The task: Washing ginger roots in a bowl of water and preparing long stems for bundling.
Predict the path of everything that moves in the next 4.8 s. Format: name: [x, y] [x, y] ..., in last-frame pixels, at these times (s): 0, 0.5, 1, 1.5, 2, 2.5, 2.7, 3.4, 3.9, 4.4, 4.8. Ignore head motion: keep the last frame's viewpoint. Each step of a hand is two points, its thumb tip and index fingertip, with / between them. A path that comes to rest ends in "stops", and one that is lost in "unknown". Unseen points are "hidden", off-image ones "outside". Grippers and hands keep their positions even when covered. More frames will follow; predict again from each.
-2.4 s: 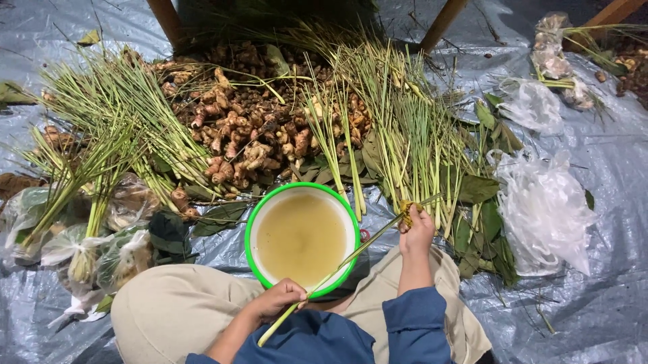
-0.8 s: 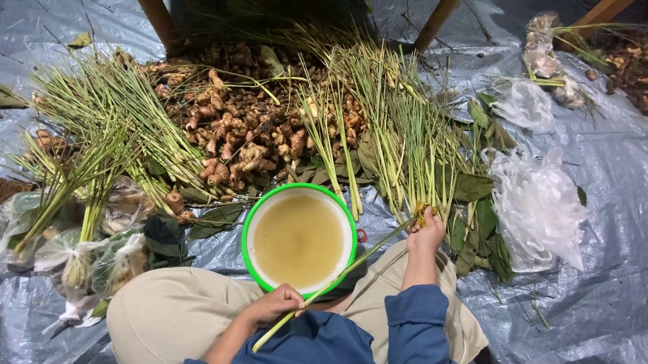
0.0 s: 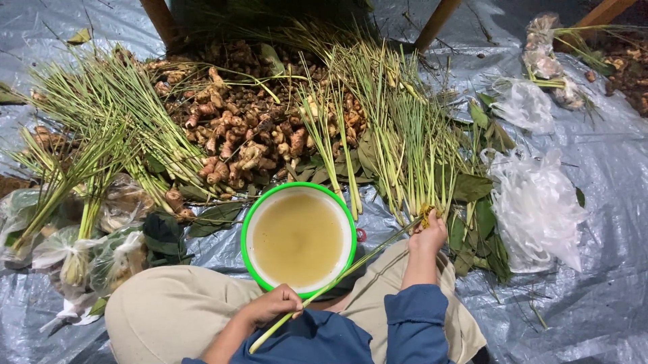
long green lemongrass stalk: [337, 279] [304, 284] [289, 242] [293, 242] [294, 241] [278, 222] [282, 224] [299, 229] [305, 231] stops
small yellow-brown scrubbing rag: [425, 216] [442, 216] [343, 224] [291, 258] [291, 257] [298, 252] [289, 259] [289, 263] [297, 257] [303, 253] [304, 251]
left hand: [301, 307]/[292, 320] [293, 297]/[288, 310] [282, 266]/[284, 276] [284, 263]/[287, 275] [289, 265]/[294, 276] [279, 255]/[286, 271] [284, 260]/[287, 276] [291, 269]/[292, 286] [295, 268]/[295, 288] [298, 271]/[297, 291] [292, 271]/[292, 293]
right hand: [436, 210]/[431, 208] [454, 214]/[448, 215] [355, 212]/[347, 212] [294, 247]/[290, 256] [292, 244]/[294, 260] [302, 238]/[296, 249] [293, 246]/[293, 265] [288, 253]/[290, 264] [298, 246]/[296, 255] [303, 240]/[301, 247] [309, 237]/[300, 241]

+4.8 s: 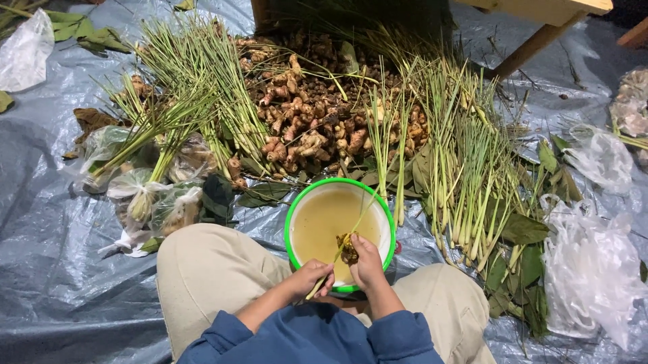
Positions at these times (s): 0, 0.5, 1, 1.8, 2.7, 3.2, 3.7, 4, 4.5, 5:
long green lemongrass stalk: [352, 232] [338, 230] [338, 231] [357, 231] [364, 250] [355, 241] [344, 249] [343, 254] [345, 257] [347, 264]
small yellow-brown scrubbing rag: [347, 249] [335, 254] [329, 258] [350, 251] [373, 243] [364, 234] [352, 245] [353, 246] [357, 242] [365, 237]
left hand: [332, 265]/[328, 286] [325, 255]/[324, 280] [325, 251]/[323, 279] [333, 262]/[329, 288] [337, 282]/[334, 312] [340, 256]/[356, 258] [343, 255]/[345, 274] [343, 258]/[346, 278] [341, 265]/[344, 286] [343, 273]/[346, 293]
right hand: [355, 236]/[345, 238] [341, 243]/[331, 247] [327, 250]/[325, 256] [353, 240]/[349, 242] [379, 234]/[374, 229] [369, 227]/[364, 227] [356, 234]/[351, 235] [355, 236]/[352, 237] [360, 235]/[355, 236] [370, 230]/[364, 229]

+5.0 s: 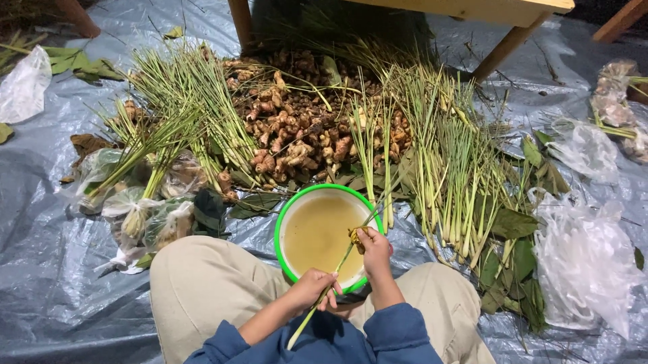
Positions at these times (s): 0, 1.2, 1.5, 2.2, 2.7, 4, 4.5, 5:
long green lemongrass stalk: [339, 266] [336, 270] [337, 273] [341, 270] [342, 271] [346, 273] stops
small yellow-brown scrubbing rag: [356, 239] [358, 236] [359, 236] [369, 229] [371, 227] [384, 222] [390, 220] [395, 218]
left hand: [335, 275]/[339, 295] [343, 257]/[346, 268] [346, 260]/[347, 274] [347, 261]/[348, 276] [346, 264]/[347, 280] [349, 270]/[349, 285] stops
right hand: [360, 232]/[355, 231] [361, 228]/[357, 229] [361, 227]/[358, 230] [371, 221]/[368, 223] [374, 221]/[369, 222] [387, 216]/[382, 215] [394, 212]/[389, 212] [402, 212]/[399, 212]

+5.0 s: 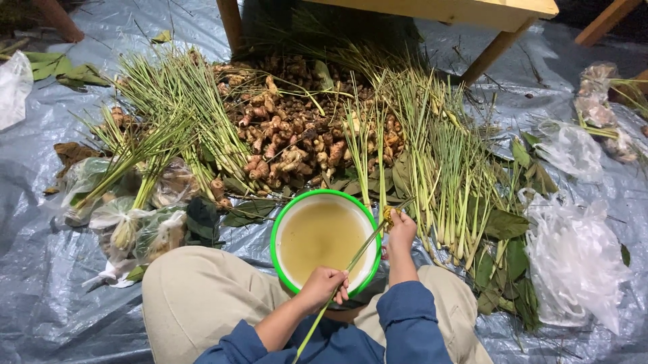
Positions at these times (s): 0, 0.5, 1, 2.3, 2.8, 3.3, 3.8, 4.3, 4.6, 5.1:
long green lemongrass stalk: [343, 276] [343, 276] [345, 277] [321, 284] [325, 283] [335, 279] [336, 265] [329, 248] stops
small yellow-brown scrubbing rag: [389, 216] [393, 212] [402, 209] [355, 264] [344, 264] [353, 258] [364, 247] [333, 257] [322, 267] [324, 266]
left hand: [346, 272]/[346, 288] [345, 272]/[345, 288] [348, 274]/[348, 291] [324, 258]/[339, 265] [332, 262]/[341, 271] [334, 264]/[340, 287] [326, 276]/[333, 284] [317, 260]/[326, 278] stops
right hand: [395, 210]/[392, 211] [398, 208]/[404, 210] [408, 206]/[414, 207] [366, 250]/[355, 254] [349, 250]/[340, 260] [356, 240]/[355, 247] [377, 236]/[367, 237] [344, 247]/[333, 254] [324, 259]/[323, 269] [320, 263]/[320, 271]

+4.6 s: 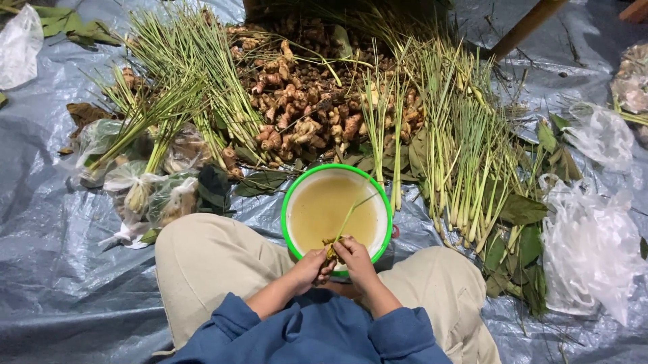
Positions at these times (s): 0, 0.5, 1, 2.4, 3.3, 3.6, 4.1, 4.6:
long green lemongrass stalk: [339, 233] [342, 229] [356, 223] [358, 216] [361, 218] [362, 221] [366, 226] [370, 238]
small yellow-brown scrubbing rag: [331, 251] [333, 249] [343, 251] [344, 247] [345, 251] [349, 245] [358, 242] [377, 236]
left hand: [328, 244]/[331, 266] [330, 246]/[333, 264] [333, 247]/[328, 268] [329, 248]/[331, 267] [336, 254]/[337, 272] [338, 256]/[339, 273] [341, 264]/[341, 276] [345, 274]/[344, 284]
right hand: [333, 242]/[332, 253] [330, 246]/[329, 255] [345, 242]/[341, 246] [353, 235]/[343, 241] [348, 240]/[342, 244] [354, 236]/[347, 239] [363, 233]/[356, 232] [383, 226]/[375, 223]

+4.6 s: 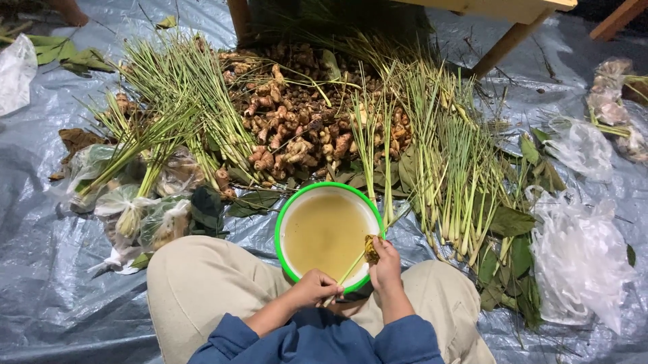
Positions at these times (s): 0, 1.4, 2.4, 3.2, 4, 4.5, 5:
long green lemongrass stalk: [364, 252] [341, 264] [338, 254] [327, 265] [326, 270] stops
small yellow-brown scrubbing rag: [372, 249] [354, 257] [367, 224] [361, 231] [350, 238] [360, 232] [365, 228]
left hand: [341, 289]/[340, 299] [332, 268]/[327, 284] [327, 264]/[324, 280] [329, 264]/[344, 268] [335, 256]/[338, 267] [335, 262]/[338, 274] [336, 266]/[336, 278]
right hand: [377, 239]/[370, 236] [358, 246]/[352, 246] [372, 214]/[366, 214] [366, 220]/[361, 221] [352, 224]/[350, 227] [364, 220]/[361, 219] [370, 219]/[364, 221]

